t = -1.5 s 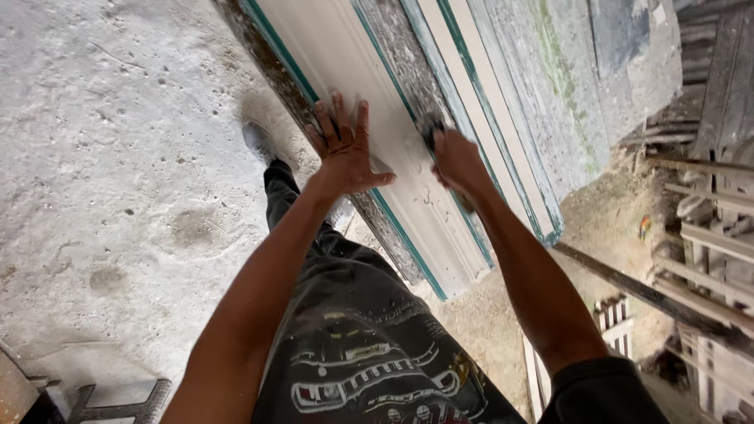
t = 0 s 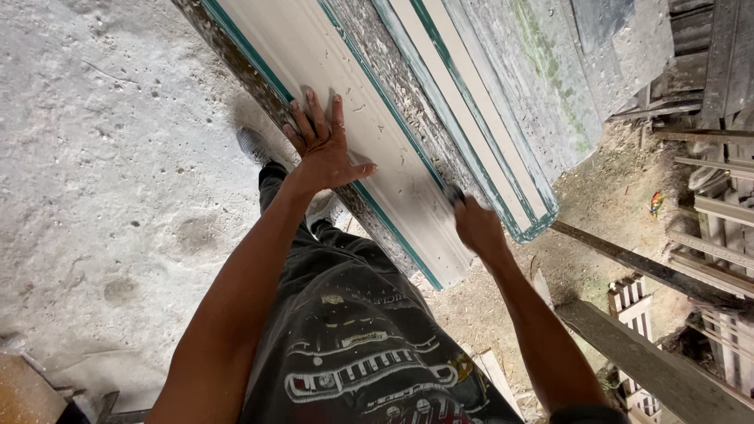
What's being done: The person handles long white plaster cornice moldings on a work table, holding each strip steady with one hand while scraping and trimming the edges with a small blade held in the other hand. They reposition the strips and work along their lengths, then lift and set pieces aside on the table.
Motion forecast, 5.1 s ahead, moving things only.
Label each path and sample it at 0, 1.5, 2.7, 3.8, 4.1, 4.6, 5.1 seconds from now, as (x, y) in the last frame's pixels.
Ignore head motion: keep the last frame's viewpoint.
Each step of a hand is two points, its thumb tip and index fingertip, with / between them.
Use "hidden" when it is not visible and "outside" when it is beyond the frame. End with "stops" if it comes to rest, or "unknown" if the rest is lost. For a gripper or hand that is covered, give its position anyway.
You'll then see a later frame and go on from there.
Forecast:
small scraper knife with yellow-black handle: (467, 214) (430, 138) (411, 125) (384, 61) outside (425, 130) outside
left hand: (374, 167)/(335, 97) (351, 115)/(307, 54) (340, 86)/(279, 12) (336, 89)/(276, 17) (331, 84)/(270, 10) (331, 92)/(295, 49) outside
right hand: (463, 205)/(464, 211) (427, 138)/(426, 113) (383, 111)/(397, 108) (369, 29)/(374, 59) outside (410, 114)/(421, 119) outside

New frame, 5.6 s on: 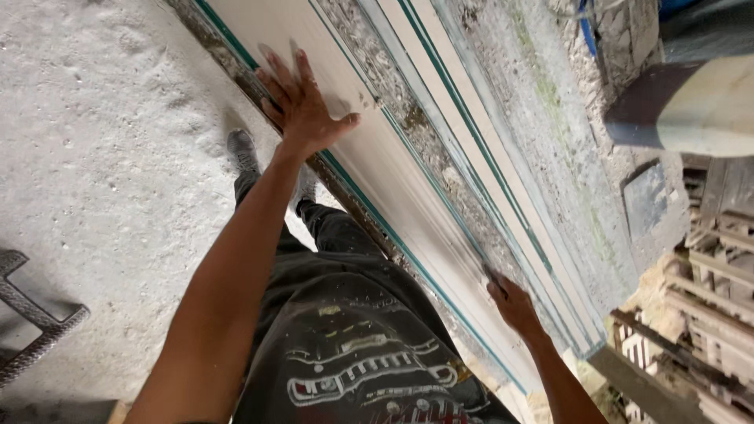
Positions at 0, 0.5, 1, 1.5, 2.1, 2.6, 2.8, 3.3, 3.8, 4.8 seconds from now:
small scraper knife with yellow-black handle: (504, 297) (480, 269) (376, 95) (505, 290) (345, 14) (467, 202) (413, 117) (375, 34) (366, 48) (394, 86)
left hand: (356, 115)/(297, 55) (350, 131)/(292, 67) (352, 126)/(299, 54) (356, 121)/(304, 52) (362, 119)/(311, 51) (303, 24)/outside (308, 34)/outside (316, 44)/outside (325, 56)/outside (334, 62)/(266, 1)
right hand: (487, 279)/(490, 261) (470, 269)/(471, 254) (341, 60)/(351, 68) (495, 270)/(494, 266) outside (455, 186)/(462, 185) (396, 107)/(405, 106) (364, 32)/(370, 19) (353, 37)/(354, 19) (381, 78)/(390, 64)

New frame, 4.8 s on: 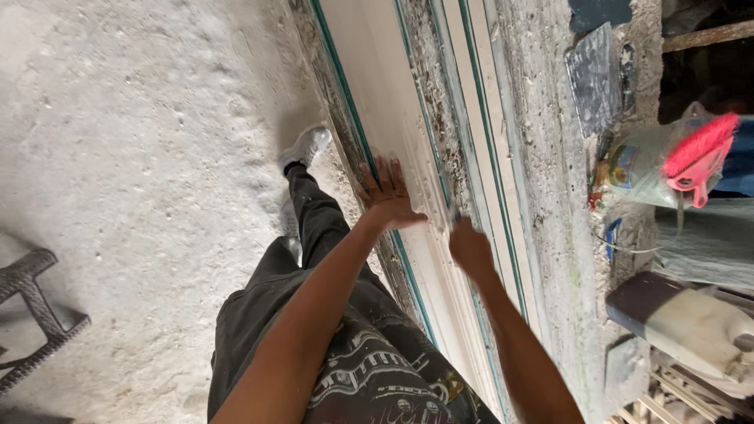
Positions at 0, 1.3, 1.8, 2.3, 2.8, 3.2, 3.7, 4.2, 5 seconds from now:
small scraper knife with yellow-black handle: (462, 238) (427, 95) (469, 274) (419, 128) (444, 200) (460, 311) (405, 137) (307, 206) (288, 199)
left hand: (428, 216)/(392, 159) (391, 141)/(364, 69) (370, 46)/outside (364, 66)/outside (362, 76)/outside (344, 75)/outside (352, 87)/(313, 5) (307, 107)/(311, 51) (279, 87)/(289, 22)
right hand: (454, 229)/(462, 220) (415, 62)/(421, 78) (459, 259)/(472, 253) (414, 114)/(421, 117) (437, 185)/(443, 193) (452, 298)/(459, 299) (393, 130)/(408, 114) (300, 214)/(309, 212) (311, 184)/(301, 174)

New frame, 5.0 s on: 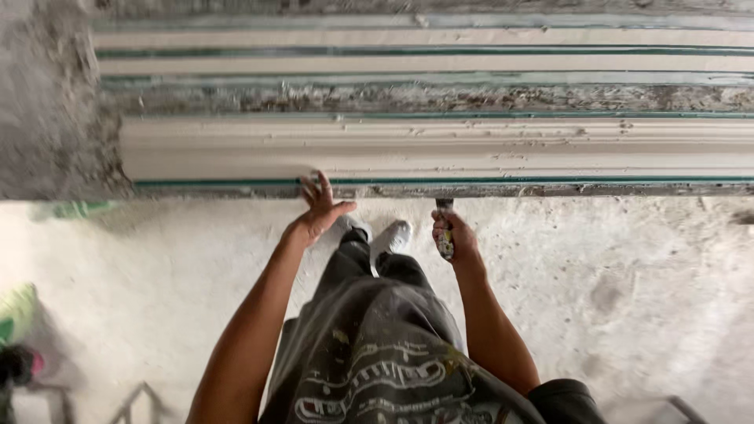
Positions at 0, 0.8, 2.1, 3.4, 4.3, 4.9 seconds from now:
small scraper knife with yellow-black handle: (445, 230) (579, 218) (439, 119) (364, 92) (426, 91) (193, 87)
left hand: (358, 201)/(315, 170) (380, 171)/(321, 159) (406, 144)/(339, 153) (442, 146)/(397, 125) (245, 120)/(167, 132) (250, 111)/(165, 124)
right hand: (441, 206)/(429, 210) (564, 210)/(567, 195) (406, 123)/(427, 125) (336, 107)/(346, 99) (408, 102)/(409, 88) (154, 105)/(172, 92)

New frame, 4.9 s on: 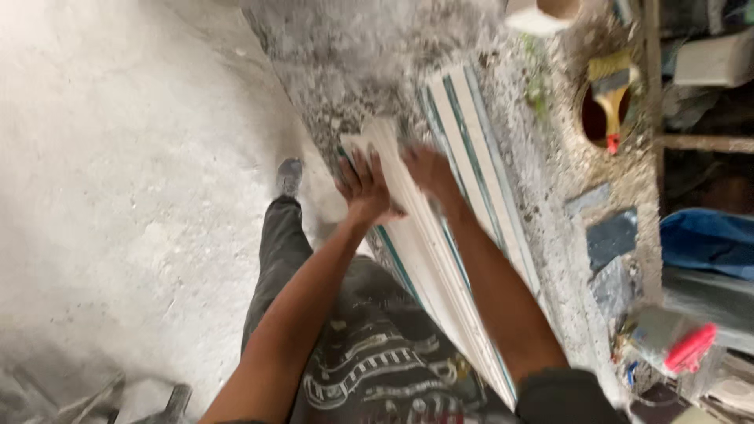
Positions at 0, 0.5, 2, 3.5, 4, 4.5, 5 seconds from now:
small scraper knife with yellow-black handle: (423, 174) (420, 182) (462, 304) (489, 340) (452, 213) (460, 230) (414, 170)
left hand: (415, 210)/(371, 142) (413, 221)/(373, 160) (388, 215)/(347, 140) (389, 210)/(346, 141) (395, 218)/(353, 149) (400, 219)/(359, 153) (403, 220)/(363, 154)
right hand: (393, 145)/(404, 144) (403, 158)/(409, 148) (459, 297)/(462, 303) (481, 338)/(481, 327) (432, 208)/(418, 183) (443, 219)/(428, 194) (403, 153)/(401, 140)

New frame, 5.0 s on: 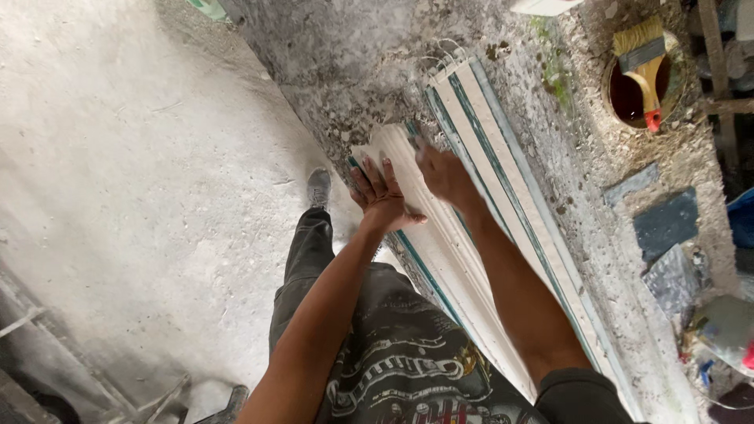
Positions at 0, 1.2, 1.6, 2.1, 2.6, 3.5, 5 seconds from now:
small scraper knife with yellow-black handle: (434, 167) (470, 227) (431, 153) (435, 152) (433, 332) (401, 366) (317, 225)
left hand: (428, 220)/(382, 157) (432, 231)/(395, 169) (425, 227)/(386, 163) (420, 228)/(379, 161) (337, 239)/(346, 186) (344, 162)/(332, 156) (370, 191)/(369, 196)
right hand: (419, 152)/(418, 138) (458, 207)/(459, 203) (413, 134)/(422, 133) (412, 146)/(418, 141) (420, 328)/(420, 330) (415, 353)/(423, 340) (320, 208)/(321, 212)

